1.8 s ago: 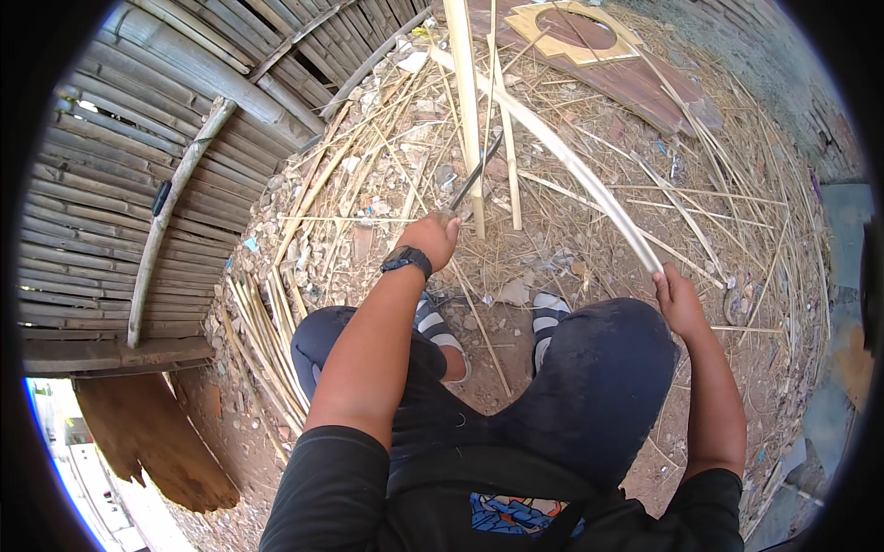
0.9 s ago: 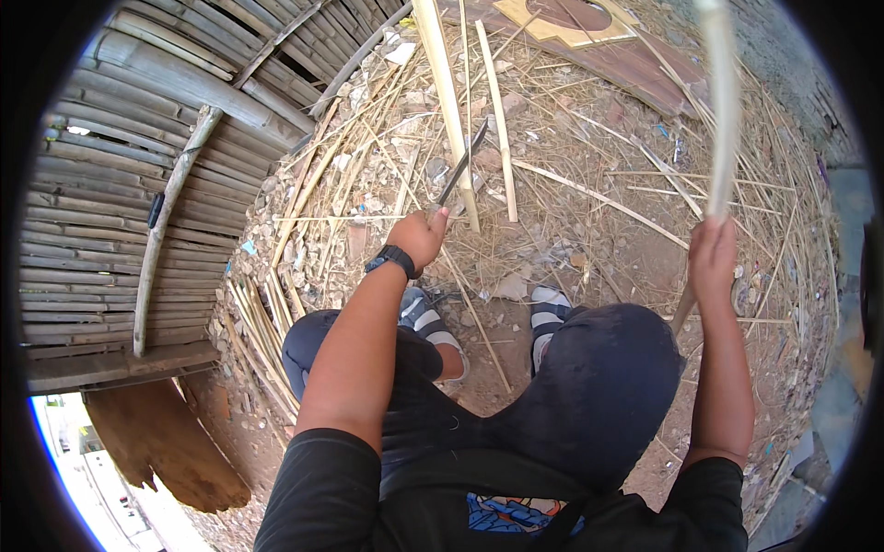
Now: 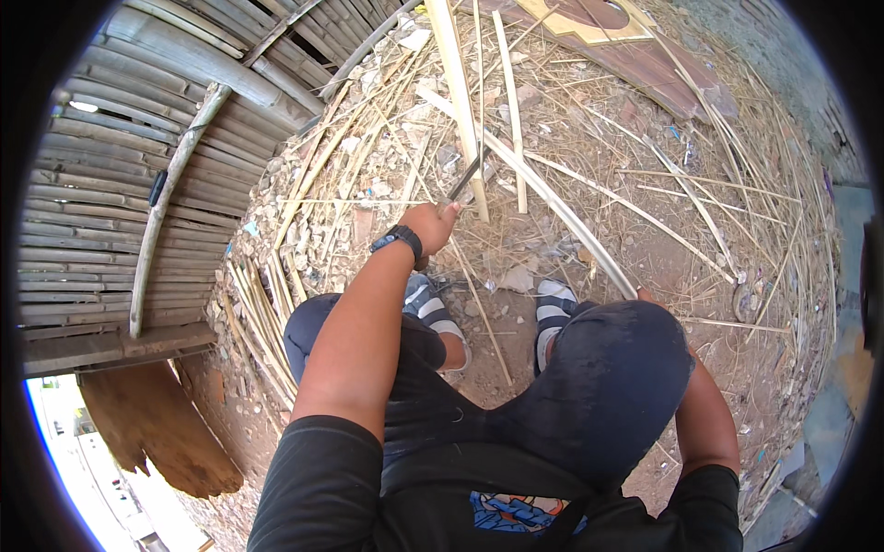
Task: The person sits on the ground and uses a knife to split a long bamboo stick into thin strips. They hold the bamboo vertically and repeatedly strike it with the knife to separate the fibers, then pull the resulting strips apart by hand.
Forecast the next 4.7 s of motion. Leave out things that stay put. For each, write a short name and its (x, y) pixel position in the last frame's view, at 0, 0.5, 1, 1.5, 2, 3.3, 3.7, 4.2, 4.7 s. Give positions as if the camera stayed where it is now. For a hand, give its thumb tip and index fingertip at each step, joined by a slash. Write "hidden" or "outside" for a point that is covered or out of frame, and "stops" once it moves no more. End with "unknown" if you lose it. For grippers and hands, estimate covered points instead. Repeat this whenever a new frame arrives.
large knife with wooden handle: (461, 185) (461, 181) (467, 177) (463, 181) (467, 180) (472, 187) (471, 189) (474, 201) (477, 204)
sturdy gray-backed bamboo stick: (559, 207) (706, 148) (660, 168) (580, 201) (560, 215) (574, 218) (699, 158) (592, 207) (569, 232)
wide pale bamboo slat: (454, 72) (454, 77) (470, 76) (457, 76) (462, 78) (476, 79) stops
thin bamboo strip: (479, 62) (477, 68) (494, 69) (481, 62) (485, 67) (497, 71) (497, 73) (510, 72) (498, 74)
left hand: (458, 205)/(435, 226) (456, 203)/(433, 226) (463, 200)/(440, 224) (460, 202)/(439, 230) (462, 203)/(440, 227) (469, 205)/(450, 234) (468, 208)/(446, 237) (473, 218)/(452, 247) (473, 224)/(454, 251)
right hand: (631, 298)/(633, 299) (709, 259)/(699, 259) (692, 303)/(689, 304) (665, 303)/(665, 310) (653, 310)/(656, 315) (653, 293)/(654, 296) (696, 266)/(688, 270) (649, 305)/(647, 320) (632, 315)/(634, 317)

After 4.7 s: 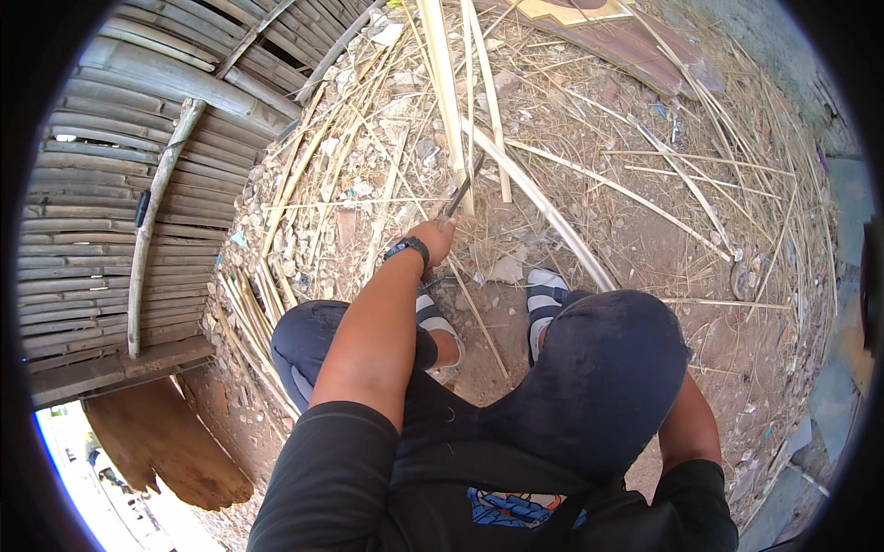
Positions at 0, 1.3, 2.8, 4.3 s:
large knife with wooden handle: (457, 197) (428, 130) (415, 141) (474, 113)
sturdy gray-backed bamboo stick: (555, 218) (679, 184) stops
wide pale bamboo slat: (442, 66) outside (224, 186) (264, 182)
thin bamboo strip: (468, 62) outside (192, 167) (329, 7)
left hand: (455, 217)/(438, 247) (435, 136)/(460, 158) (149, 227)/(180, 192) (152, 237)/(180, 210)
right hand: (626, 300)/(629, 301) (439, 155)/(444, 169) (482, 189)/(486, 141) (504, 175)/(519, 160)

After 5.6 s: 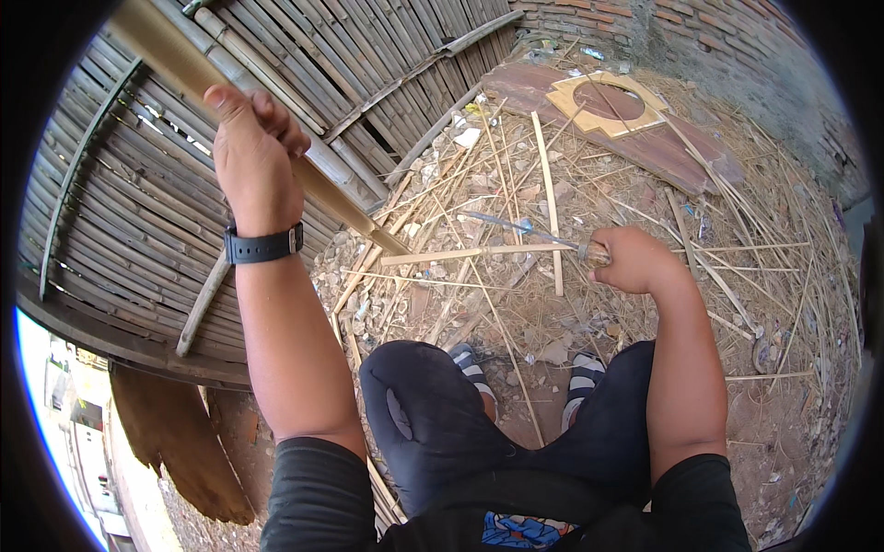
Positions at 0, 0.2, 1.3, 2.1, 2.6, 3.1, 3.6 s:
large knife with wooden handle: (546, 237) (505, 276) (468, 253) (522, 185) (527, 167) (505, 173) (577, 144)
wide pale bamboo slat: (283, 155) (340, 106) (397, 126) (379, 136) (482, 146) (636, 73) (543, 159)
left hand: (209, 90)/(268, 115) outside/(366, 57) outside/(495, 33) outside/(433, 61) (618, 23)/(591, 57) (664, 93)/(607, 104) (347, 237)/(322, 202)
right hand: (593, 277)/(601, 252) (562, 302)/(563, 279) (538, 276)/(530, 264) (543, 243)/(550, 229) (470, 218)/(496, 215) (436, 216)/(462, 203) (501, 176)/(514, 176)

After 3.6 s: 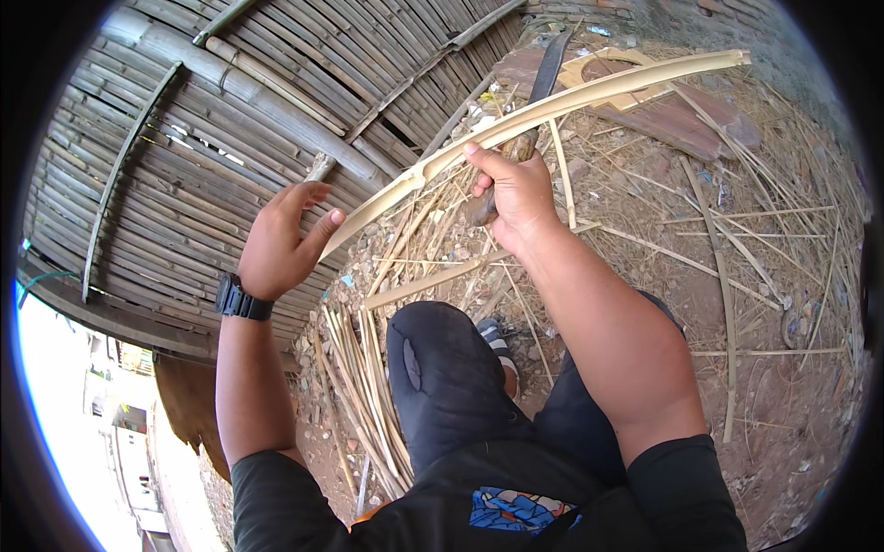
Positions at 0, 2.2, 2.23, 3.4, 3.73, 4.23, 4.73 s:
large knife with wooden handle: (533, 110) (643, 115) (646, 121) (650, 89) (661, 93) (515, 142) (475, 185)
wide pale bamboo slat: (504, 128) (284, 142) (282, 145) (535, 120) (465, 119) (404, 145) (379, 156)
thin bamboo strip: (477, 262) (633, 151) (643, 161) (661, 204) stops
left hand: (343, 211)/(325, 187) (215, 295)/(214, 318) (221, 297)/(221, 319) (406, 268)/(403, 276) (363, 288)/(359, 294) (336, 334)/(334, 345) (323, 348)/(325, 354)
right hand: (467, 148)/(482, 148) (613, 147)/(630, 156) (616, 149)/(634, 159) (589, 103)/(611, 112) (619, 120)/(642, 125) (565, 180)/(571, 156) (540, 210)/(533, 179)

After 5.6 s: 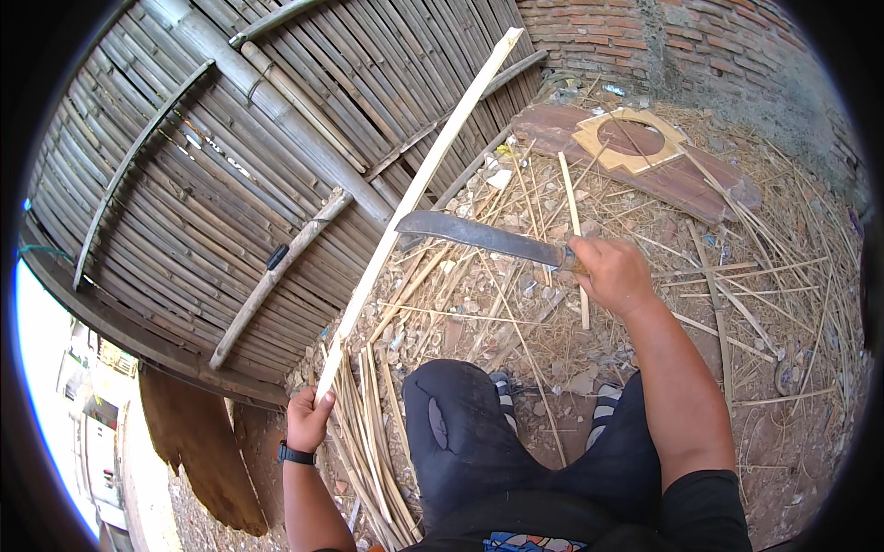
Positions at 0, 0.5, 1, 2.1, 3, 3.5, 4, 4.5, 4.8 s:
large knife with wooden handle: (514, 244) (561, 193) (568, 194) (665, 195) (644, 184) (702, 194) (636, 165) (655, 187) (643, 189)
wide pale bamboo slat: (412, 197) (474, 246) (479, 261) (422, 289) (551, 180) (640, 210) (598, 212) (517, 230) (476, 252)
left hand: (330, 394)/(330, 402) (315, 412)/(322, 432) (343, 433)/(331, 443) (318, 440)/(310, 451) (438, 288)/(416, 304) (539, 309)/(504, 280) (600, 243)/(592, 225) (511, 206)/(503, 197) (433, 183)/(459, 182)
right hand: (579, 274)/(574, 245) (609, 242)/(614, 217) (612, 242)/(616, 219) (651, 228)/(656, 230) (610, 199)/(618, 216) (654, 194)/(667, 202) (604, 205)/(615, 189) (629, 197)/(638, 191) (617, 205)/(631, 196)

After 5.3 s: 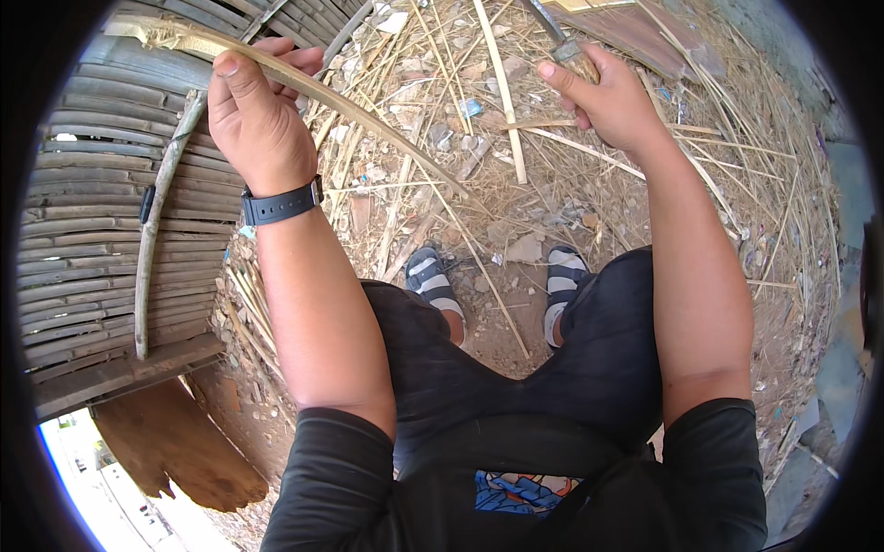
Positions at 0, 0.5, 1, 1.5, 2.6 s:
large knife with wooden handle: (555, 34) (506, 56) (442, 206) (425, 197) (422, 192)
wide pale bamboo slat: (307, 86) (274, 124) (261, 157) (268, 140) (270, 144)
left hand: (217, 60)/(264, 44) (156, 123)/(237, 67) (134, 177)/(200, 122) (131, 177)/(202, 113) (131, 182)/(193, 132)
right hand: (535, 72)/(558, 55) (500, 102)/(529, 95) (444, 257)/(460, 246) (425, 247)/(439, 236) (423, 244)/(432, 234)

